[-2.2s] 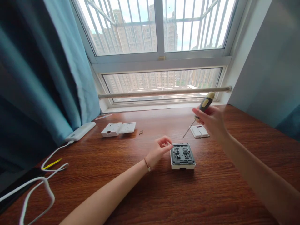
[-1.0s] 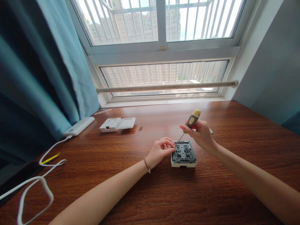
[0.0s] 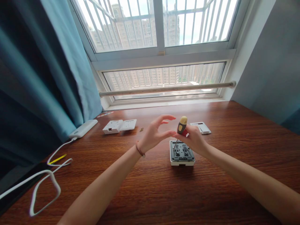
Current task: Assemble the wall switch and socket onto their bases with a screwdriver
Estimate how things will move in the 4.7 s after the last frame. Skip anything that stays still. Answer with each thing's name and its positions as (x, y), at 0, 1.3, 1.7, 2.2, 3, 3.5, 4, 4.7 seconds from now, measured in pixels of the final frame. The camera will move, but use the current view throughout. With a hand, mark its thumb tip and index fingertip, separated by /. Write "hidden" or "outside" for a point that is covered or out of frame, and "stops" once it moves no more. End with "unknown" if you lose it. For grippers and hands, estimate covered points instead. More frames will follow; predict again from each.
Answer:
yellow and gray screwdriver: (181, 128) (173, 129) stops
left hand: (177, 133)/(177, 119) (181, 133)/(179, 118) (179, 134)/(181, 121) (181, 133)/(182, 123) (181, 133)/(180, 126) stops

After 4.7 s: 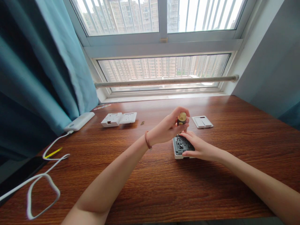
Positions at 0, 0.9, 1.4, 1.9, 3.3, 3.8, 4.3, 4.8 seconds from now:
yellow and gray screwdriver: (181, 121) (175, 120) (174, 119) (177, 119) (183, 120) (176, 119) stops
left hand: (190, 126)/(190, 119) (183, 124)/(184, 110) (185, 123)/(179, 115) (183, 121)/(181, 115) (185, 130)/(186, 120) (186, 127)/(184, 118) (182, 127)/(184, 116) (181, 126)/(183, 119)

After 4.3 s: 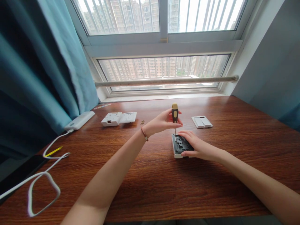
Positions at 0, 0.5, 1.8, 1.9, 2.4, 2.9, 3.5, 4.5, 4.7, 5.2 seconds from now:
yellow and gray screwdriver: (175, 118) (176, 118) (175, 118) (174, 118) (174, 118) (176, 119) (180, 119) (178, 120) (181, 120) (196, 130)
left hand: (182, 127)/(184, 115) (181, 126)/(183, 119) (180, 125)/(184, 113) (180, 124)/(184, 114) (181, 127)/(179, 121) (180, 129)/(183, 118) (187, 129)/(185, 124) (180, 129)/(185, 122) (182, 129)/(187, 123) (194, 136)/(196, 128)
right hand: (182, 156)/(177, 135) (183, 156)/(177, 135) (182, 156)/(178, 135) (182, 156)/(178, 135) (182, 156)/(177, 135) (182, 156)/(177, 135) (183, 156)/(177, 135) (183, 156)/(177, 135) (183, 156)/(177, 135) (196, 139)/(191, 123)

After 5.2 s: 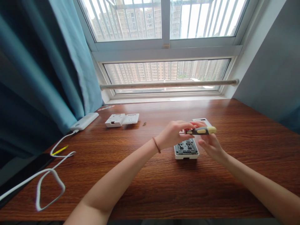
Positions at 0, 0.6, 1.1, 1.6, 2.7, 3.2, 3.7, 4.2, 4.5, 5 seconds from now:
yellow and gray screwdriver: (197, 131) (204, 124) (207, 125) (207, 124) (220, 118) (218, 119) (215, 121) stops
small metal screw: (145, 124) (145, 124) hidden hidden hidden (194, 140) stops
left hand: (194, 136)/(196, 130) (144, 118)/(143, 119) (143, 123)/(142, 121) (144, 123)/(142, 121) (192, 138)/(192, 138) (192, 140)/(192, 141) stops
right hand: (197, 140)/(192, 125) (209, 119)/(207, 122) (211, 117)/(211, 123) (211, 116)/(211, 123) (222, 112)/(223, 117) (214, 115)/(217, 119) (209, 118)/(212, 122) (210, 118)/(212, 122) (210, 118)/(212, 122) (210, 120)/(213, 124)

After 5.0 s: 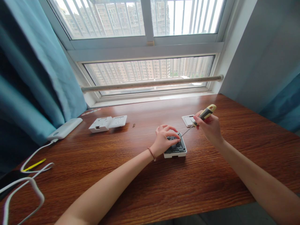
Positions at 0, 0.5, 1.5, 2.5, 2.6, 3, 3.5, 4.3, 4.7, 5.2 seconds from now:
yellow and gray screwdriver: (201, 118) (199, 120) (179, 121) (182, 121) (183, 121) (184, 121) (187, 122) (187, 123) (185, 121) (183, 120)
left hand: (180, 140)/(180, 140) (180, 140)/(180, 141) (177, 152)/(173, 131) (177, 156)/(172, 134) stops
right hand: (194, 117)/(197, 121) (192, 119)/(195, 122) (180, 124)/(172, 108) (188, 114)/(179, 107) (185, 116)/(183, 108) (189, 114)/(181, 106) (186, 116)/(187, 108) (185, 119)/(186, 111) (188, 113)/(185, 108) (193, 111)/(182, 108)

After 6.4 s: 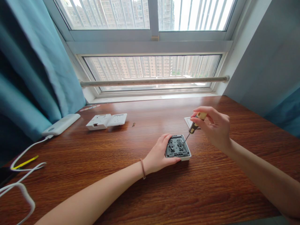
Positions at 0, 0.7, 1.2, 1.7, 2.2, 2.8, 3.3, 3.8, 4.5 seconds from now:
right hand: (193, 119)/(196, 109) (193, 117)/(194, 108) (194, 117)/(190, 111) (200, 115)/(189, 107) (193, 117)/(193, 110) (191, 120)/(191, 109) (198, 116)/(191, 110) (194, 119)/(191, 113) (190, 122)/(193, 111)

